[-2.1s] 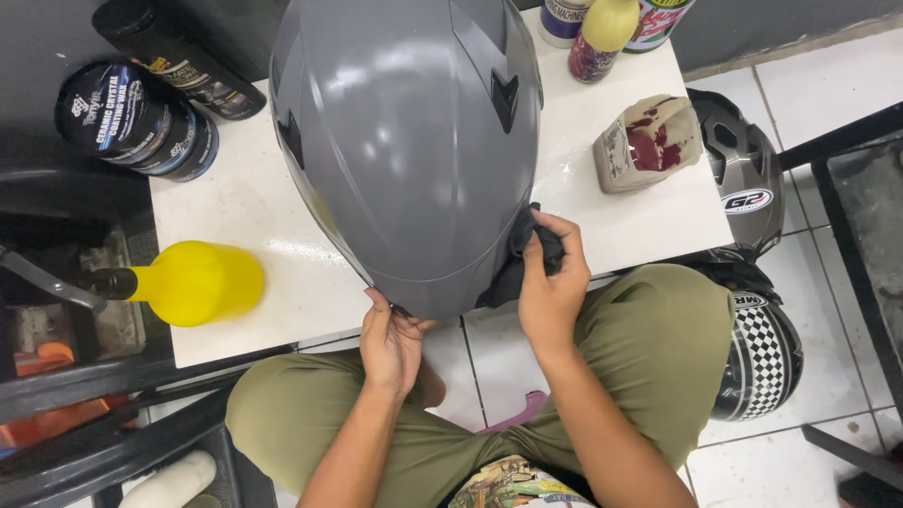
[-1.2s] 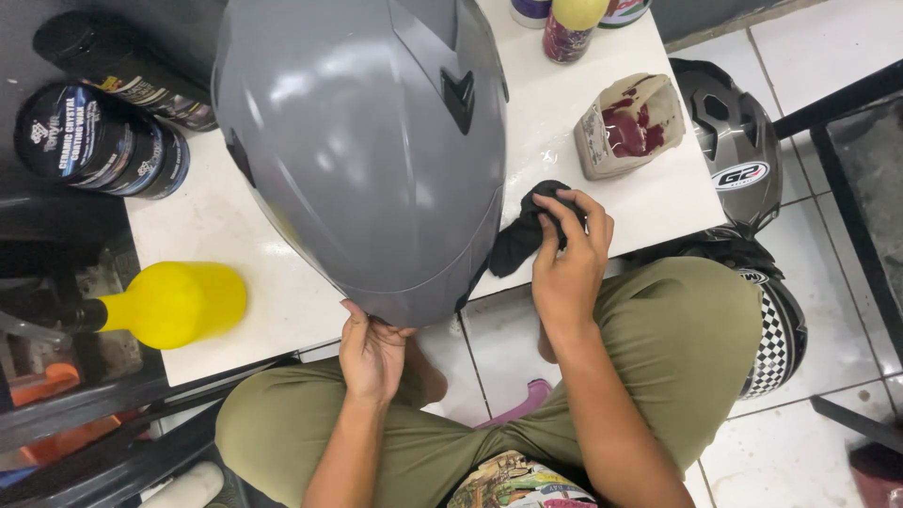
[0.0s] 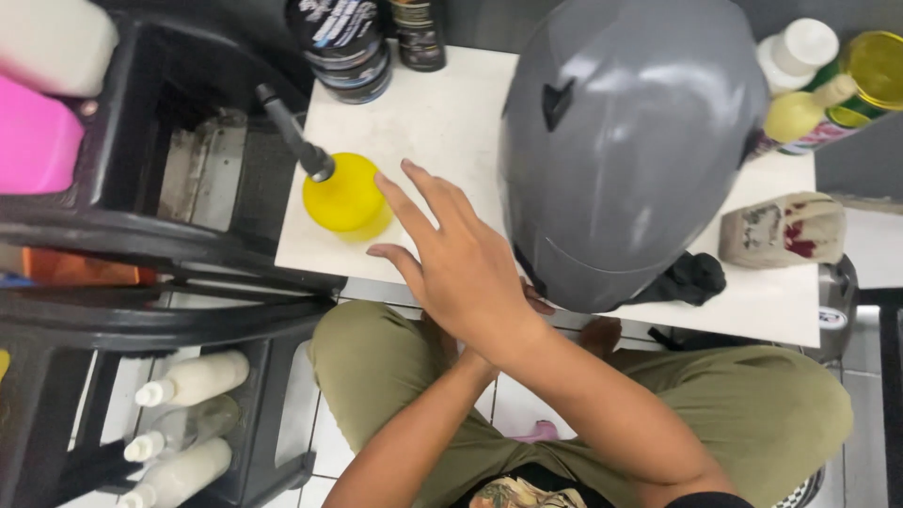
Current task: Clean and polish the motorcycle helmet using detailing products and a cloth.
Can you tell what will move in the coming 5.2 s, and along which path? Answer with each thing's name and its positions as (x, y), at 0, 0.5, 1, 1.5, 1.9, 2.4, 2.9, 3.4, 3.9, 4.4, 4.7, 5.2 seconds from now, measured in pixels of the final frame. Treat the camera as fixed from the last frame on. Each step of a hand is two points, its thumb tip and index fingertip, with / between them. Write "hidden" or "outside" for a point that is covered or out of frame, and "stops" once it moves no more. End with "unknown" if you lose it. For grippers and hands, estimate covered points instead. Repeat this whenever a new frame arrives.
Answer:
yellow spray bottle: (344, 193) (341, 198) (406, 240) (565, 373) (571, 378) (617, 367) (538, 388) (587, 409) (616, 420) (546, 430) (605, 434) (637, 432)
left hand: (466, 291)/(478, 315) (480, 323)/(466, 335) (449, 336)/(394, 324) (615, 438)/(529, 330) (635, 440)/(539, 334) (677, 440)/(588, 323) (605, 441)/(505, 344) (631, 475)/(544, 361) (663, 487)/(575, 368) (609, 486)/(522, 386) (658, 504)/(576, 382) (692, 502)/(610, 378)
right hand: (372, 247)/(380, 181) (264, 174)/(247, 112) (392, 206)/(390, 166) (669, 275)/(661, 262) (661, 256)/(625, 277) (744, 234)/(702, 286) (567, 265)/(572, 288) (661, 300)/(637, 300) (715, 305)/(682, 309) (535, 312)/(566, 349) (654, 318)/(634, 324) (722, 313)/(695, 330)

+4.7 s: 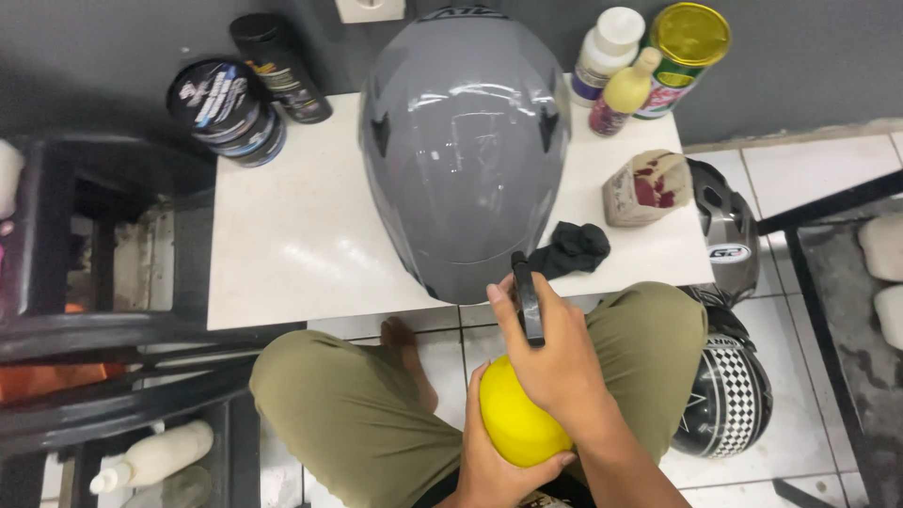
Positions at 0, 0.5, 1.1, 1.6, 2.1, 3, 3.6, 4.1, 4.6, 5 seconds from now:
yellow spray bottle: (523, 405) (559, 394) (421, 391) (248, 275) (249, 271) (265, 260) stops
left hand: (569, 455)/(490, 364) (603, 445)/(521, 353) (478, 415)/(393, 357) (308, 284)/(214, 272) (297, 277)/(216, 275) (386, 316)/(331, 313) (421, 277)/(410, 274) (412, 270)/(419, 268) (381, 279)/(382, 279) (400, 262)/(404, 263)
right hand: (495, 290)/(496, 299) (557, 270)/(554, 291) (347, 317)/(359, 315) (161, 230)/(152, 217) (179, 235)/(167, 219) (437, 319)/(425, 290) (656, 197)/(632, 193) (647, 200)/(636, 194) (655, 206)/(638, 208) (645, 200)/(661, 209)

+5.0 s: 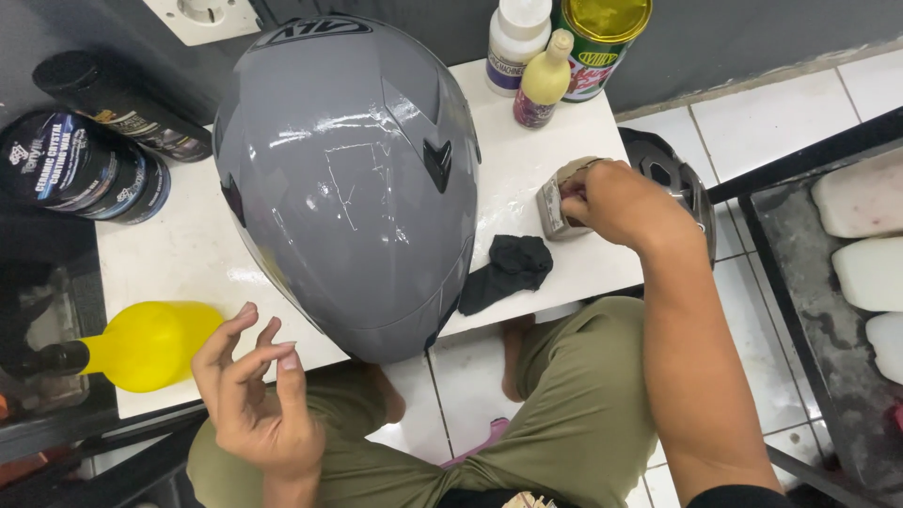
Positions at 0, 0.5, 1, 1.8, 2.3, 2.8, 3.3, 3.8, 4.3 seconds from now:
maroon detailing clay lump: hidden (592, 181) (590, 183) (501, 140) (355, 114) (339, 153) (338, 174) (324, 194) (349, 190)
left hand: (282, 352)/(291, 348) (277, 341)/(285, 337) (245, 327)/(256, 326) (218, 262)/(229, 256) (245, 254)/(234, 231) (283, 246)/(210, 205) (268, 251)/(221, 212) (252, 261)/(224, 223) (238, 267)/(217, 230)
right hand: (579, 206)/(597, 216) (579, 184)/(598, 196) (571, 179)/(568, 160) (466, 168)/(496, 114) (346, 124)/(338, 86) (343, 165)/(330, 134) (349, 179)/(328, 154) (348, 188)/(309, 180) (365, 188)/(345, 176)

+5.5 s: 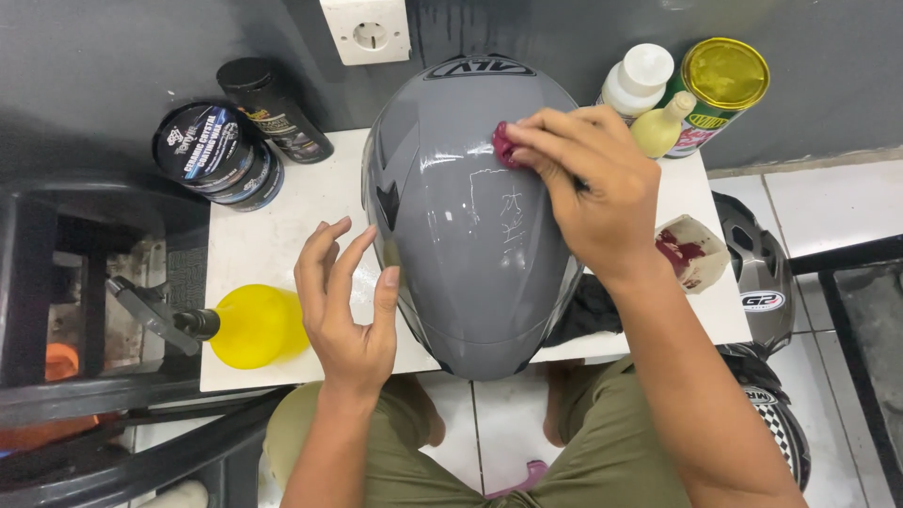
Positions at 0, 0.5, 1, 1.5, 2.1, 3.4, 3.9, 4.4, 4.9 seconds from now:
maroon detailing clay lump: (509, 145) (498, 201) (487, 274) (498, 318) (498, 306) (497, 150) (516, 123) (532, 136) (550, 129)
right hand: (520, 142)/(512, 128) (515, 199)/(504, 192) (503, 272)/(487, 277) (517, 320)/(500, 328) (515, 310)/(496, 311) (505, 141)/(497, 136) (518, 112)/(511, 106) (536, 129)/(530, 118) (554, 118)/(547, 109)

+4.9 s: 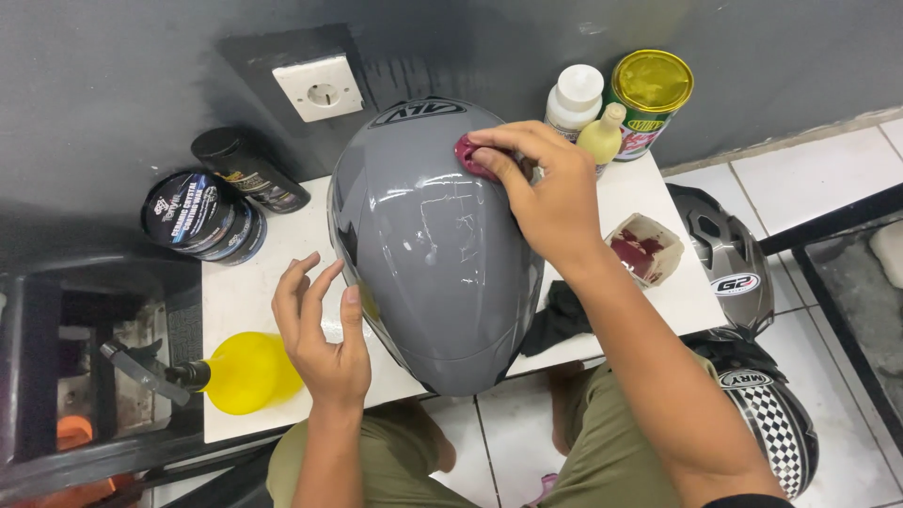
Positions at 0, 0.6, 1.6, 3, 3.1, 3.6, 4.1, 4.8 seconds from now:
maroon detailing clay lump: (476, 155) (487, 171) (486, 246) (451, 241) (455, 278) (471, 260) (500, 190) (486, 313)
left hand: (347, 289)/(341, 266) (342, 289)/(328, 261) (333, 292)/(309, 263) (327, 295)/(308, 267) (327, 295)/(312, 267) (328, 290)/(313, 265) (334, 287)/(318, 262) (326, 292)/(312, 265)
right hand: (478, 146)/(470, 139) (490, 166)/(486, 153) (493, 243)/(488, 237) (463, 239)/(446, 236) (470, 277)/(453, 277) (480, 261)/(468, 253) (503, 188)/(501, 181) (498, 314)/(485, 305)

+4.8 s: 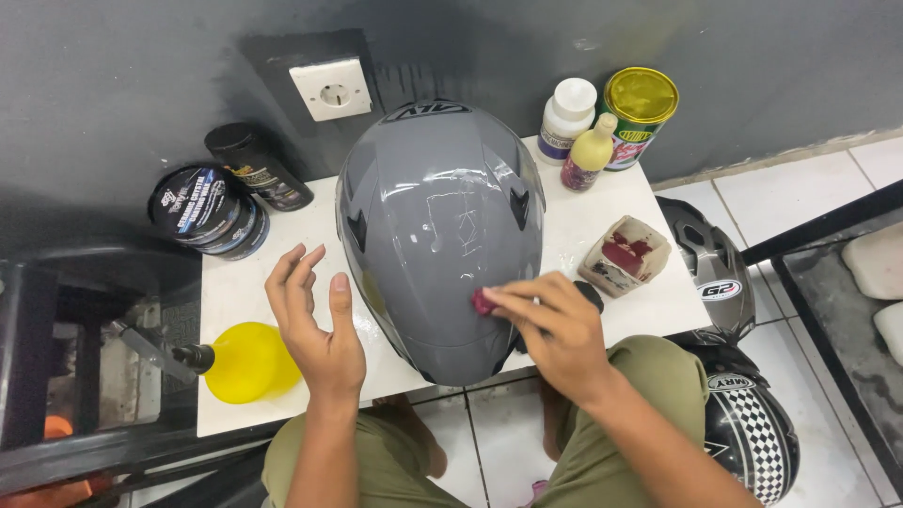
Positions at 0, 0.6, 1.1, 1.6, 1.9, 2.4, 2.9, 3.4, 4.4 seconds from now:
maroon detailing clay lump: (487, 301) (500, 259) (525, 224) (530, 202) (533, 171) (533, 167) (534, 173) (538, 187) (531, 235)
left hand: (335, 275)/(322, 250) (339, 273)/(326, 249) (343, 270)/(330, 247) (345, 269)/(334, 244) stops
right hand: (498, 302)/(486, 292) (508, 261)/(502, 246) (530, 226)/(527, 202) (539, 205)/(530, 186) (541, 168)/(533, 153) (538, 164)/(531, 147) (540, 169)/(532, 152) (543, 184)/(537, 168) (539, 233)/(538, 214)

